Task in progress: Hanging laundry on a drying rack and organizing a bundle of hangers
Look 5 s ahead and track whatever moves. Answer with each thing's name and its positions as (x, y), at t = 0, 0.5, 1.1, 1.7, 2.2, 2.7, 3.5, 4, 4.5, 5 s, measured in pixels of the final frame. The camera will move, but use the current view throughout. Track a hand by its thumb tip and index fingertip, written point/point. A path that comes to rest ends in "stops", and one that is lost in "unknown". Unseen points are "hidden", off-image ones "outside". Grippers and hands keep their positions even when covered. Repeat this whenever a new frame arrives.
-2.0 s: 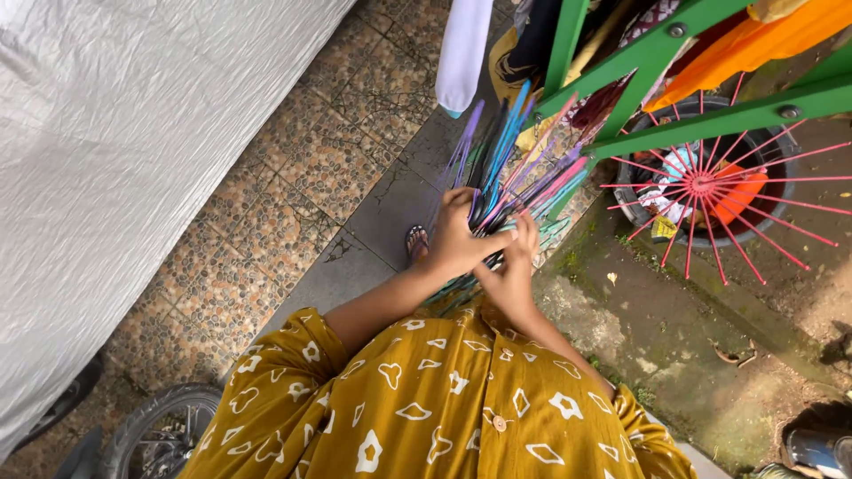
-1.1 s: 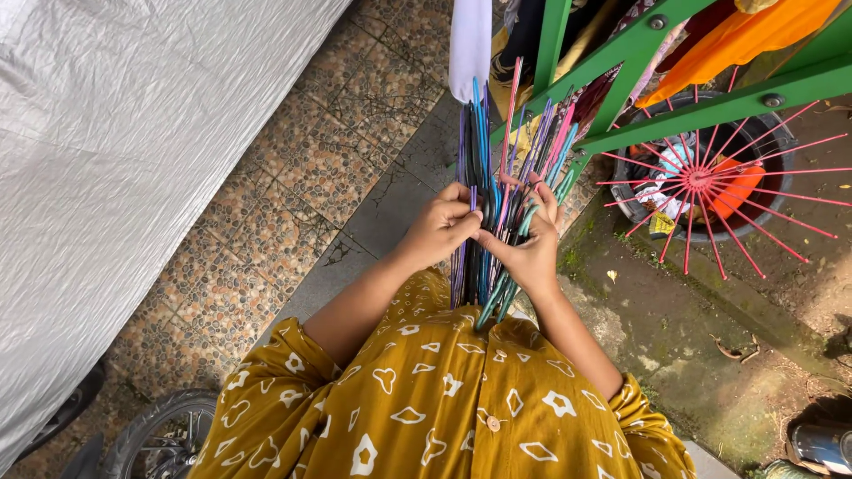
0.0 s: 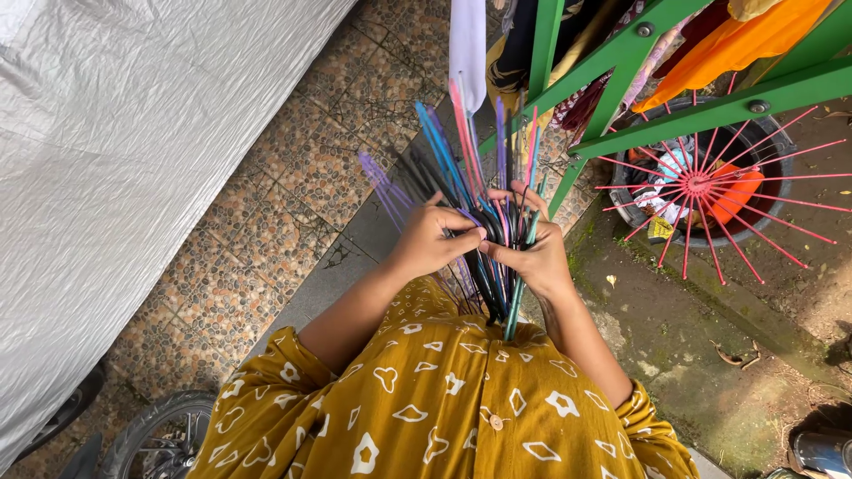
bundle of colorful hangers: (493, 220) (493, 217) (480, 224) (469, 229) (471, 243) (472, 261) (477, 271) (497, 272) (497, 272) (511, 206)
purple wire hanger: (413, 216) (374, 214) (331, 160) (426, 165) (429, 205) (452, 240) (484, 231) (541, 231) (593, 141) (527, 149)
left hand: (484, 236)/(485, 231) (365, 196)/(376, 205) (247, 139)/(267, 149) (410, 160)/(427, 181) (394, 153)/(407, 176) (399, 170)/(401, 193) (471, 166)/(469, 196) (551, 157)/(556, 194) (440, 162)/(454, 161) (472, 209)/(543, 162)
right hand: (477, 246)/(487, 223) (486, 229)/(498, 213) (473, 238)/(482, 224) (452, 247)/(468, 237) (452, 246)/(467, 240) (457, 280)/(468, 258) (490, 256)/(512, 224) (503, 210)/(514, 217) (614, 111)/(600, 142) (553, 111)/(551, 149)

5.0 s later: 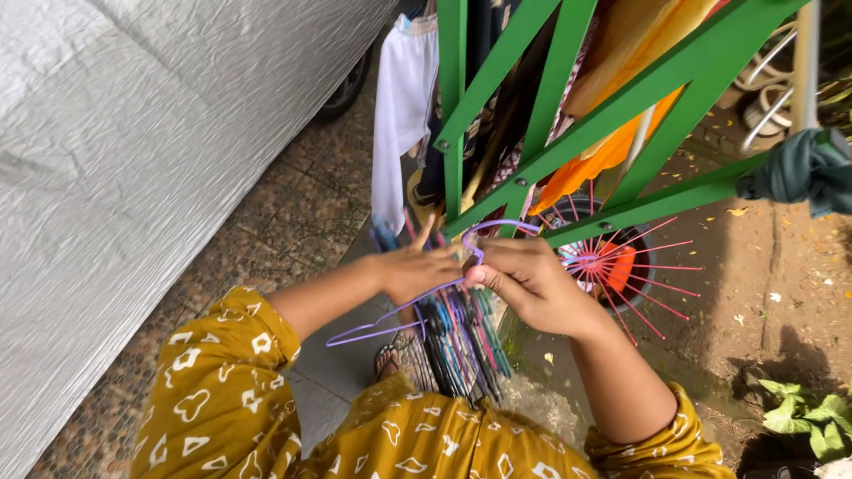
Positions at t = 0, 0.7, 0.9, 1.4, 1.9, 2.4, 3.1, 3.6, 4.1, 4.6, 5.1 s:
bundle of colorful hangers: (450, 319) (484, 244) (495, 244) (492, 248) (472, 247) (494, 248) (524, 273) stops
purple wire hanger: (459, 290) (595, 131) (619, 102) (636, 101) (604, 111) (618, 122) (593, 125) stops
yellow leaf-print cloth: (626, 60) (626, 60) (626, 60) (626, 60) (626, 60) (626, 60) (626, 60) (626, 60) (723, 12) outside (670, 13)
left hand: (417, 327)/(469, 278) (472, 248)/(493, 201) (488, 239)/(507, 195) (487, 233)/(506, 194) (473, 229)/(493, 193) (479, 238)/(505, 153) (508, 249)/(457, 194) (613, 301)/(600, 279) (711, 289)/(696, 275) (688, 214)/(657, 202) (699, 230)/(689, 222)
right hand: (473, 262)/(476, 286) (623, 74)/(602, 103) (674, 16)/(682, 44) (714, 7)/(713, 59) (675, 40)/(676, 86) (655, 165)/(672, 149) (656, 344)/(660, 330) (763, 276)/(753, 273) outside outside outside

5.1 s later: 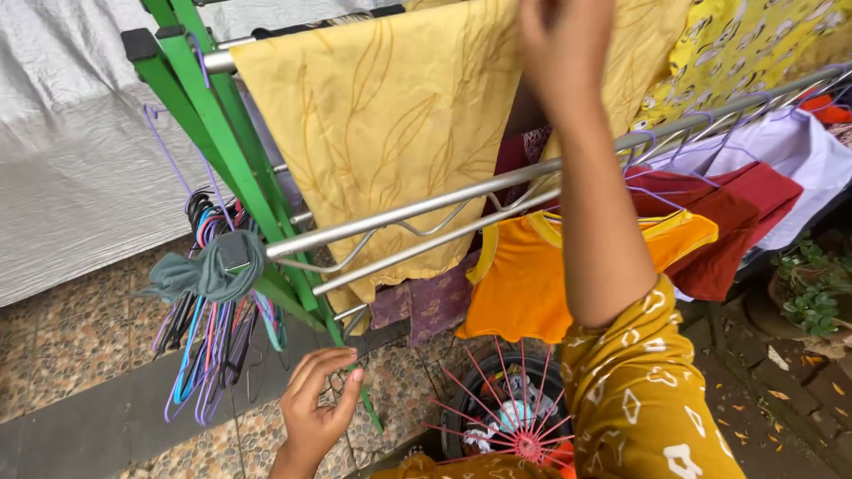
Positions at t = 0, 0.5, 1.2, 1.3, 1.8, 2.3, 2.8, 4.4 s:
yellow leaf-print cloth: (379, 140) (379, 140) (391, 137) (381, 140) (358, 201) stops
yellow leaf-print cloth: (632, 67) (590, 103) (543, 92) (533, 97) (532, 131) (531, 160) (531, 160) (636, 76)
yellow bee-print cloth: (732, 53) (732, 53) (732, 53) (732, 53) (732, 53) (732, 53) (732, 53) (708, 34)
left hand: (359, 371)/(355, 355) (408, 386)/(412, 361) (277, 77)/(275, 23) (251, 62)/(245, 37) (418, 424)/(419, 322) outside outside outside/(480, 42)
right hand: outside/(532, 27) outside (557, 3)/outside (555, 24)/outside outside outside outside outside

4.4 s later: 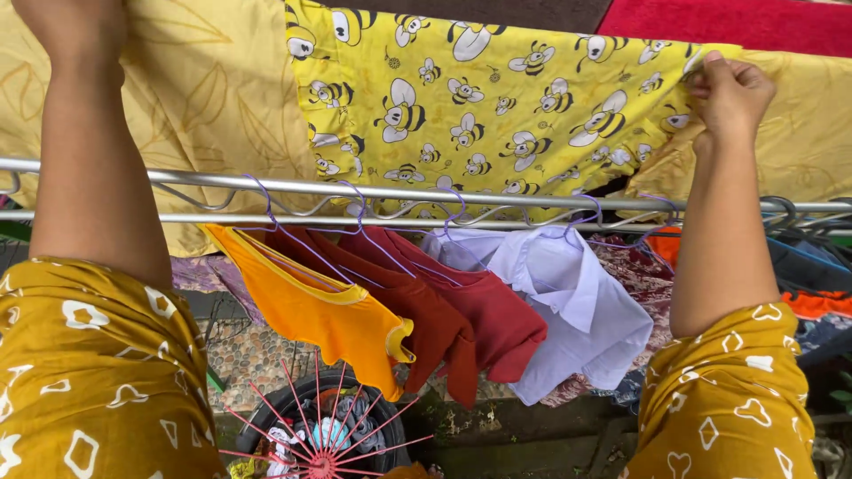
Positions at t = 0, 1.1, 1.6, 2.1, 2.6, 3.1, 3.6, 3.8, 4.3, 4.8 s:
pink round spoke hanger: (322, 464) (322, 464) (322, 464) (322, 464) (322, 464) (316, 470) (314, 463) (281, 460) outside outside
yellow leaf-print cloth: (206, 106) (279, 164) stops
yellow bee-print cloth: (493, 113) hidden (517, 176) stops

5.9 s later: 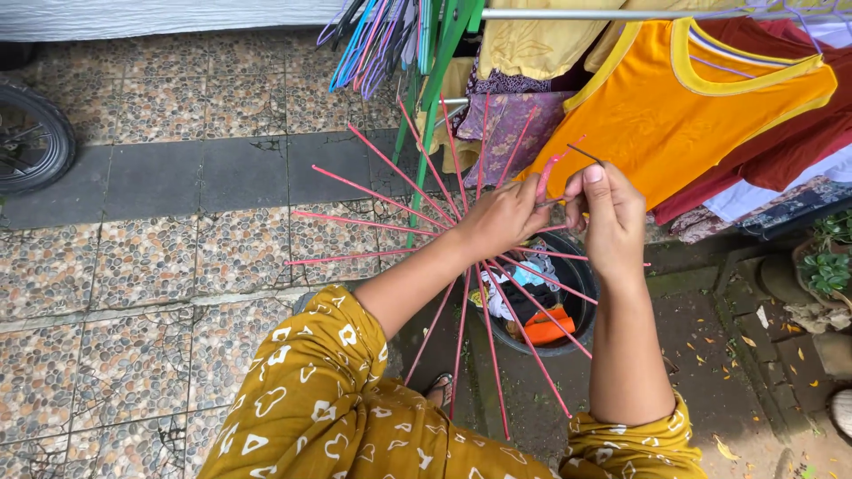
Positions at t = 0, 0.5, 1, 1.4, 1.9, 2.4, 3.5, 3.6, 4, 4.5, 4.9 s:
pink round spoke hanger: (471, 242) (487, 207) (494, 181) (497, 170) (499, 172) (497, 167) (500, 156) (502, 156) (494, 168) (494, 168) (487, 165)
left hand: (548, 211)/(541, 180) (566, 141)/(555, 112) (584, 67)/(579, 3) (584, 26)/outside (602, 44)/(589, 26) (616, 72)/(597, 51) outside outside (586, 10)/outside (566, 7)/(552, 10) (565, 12)/outside
right hand: (599, 166)/(569, 193) (618, 85)/(594, 103) outside/(614, 5) outside outside outside/(651, 3) outside outside outside outside/(574, 17) outside

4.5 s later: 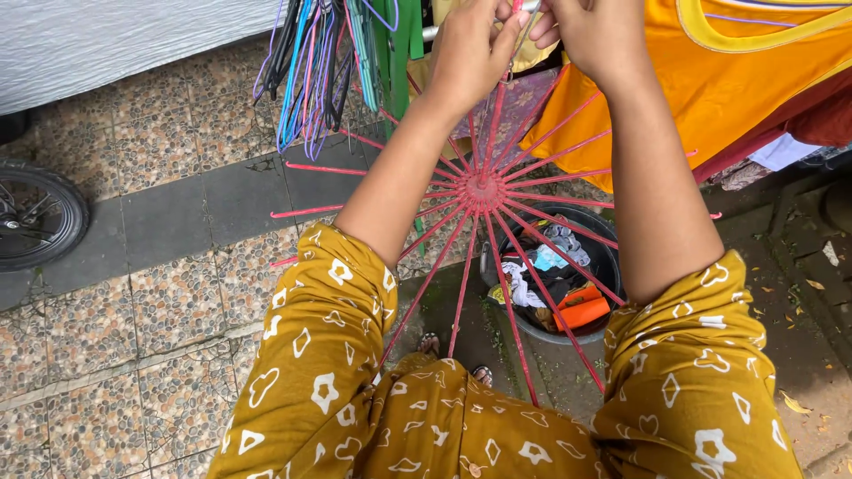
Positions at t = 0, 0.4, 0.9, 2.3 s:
left hand: (523, 15)/(507, 22) (523, 24)/(523, 1) (512, 49)/(490, 33) (457, 466)/(479, 459)
right hand: outside/(539, 17) outside (550, 15)/(546, 32) outside

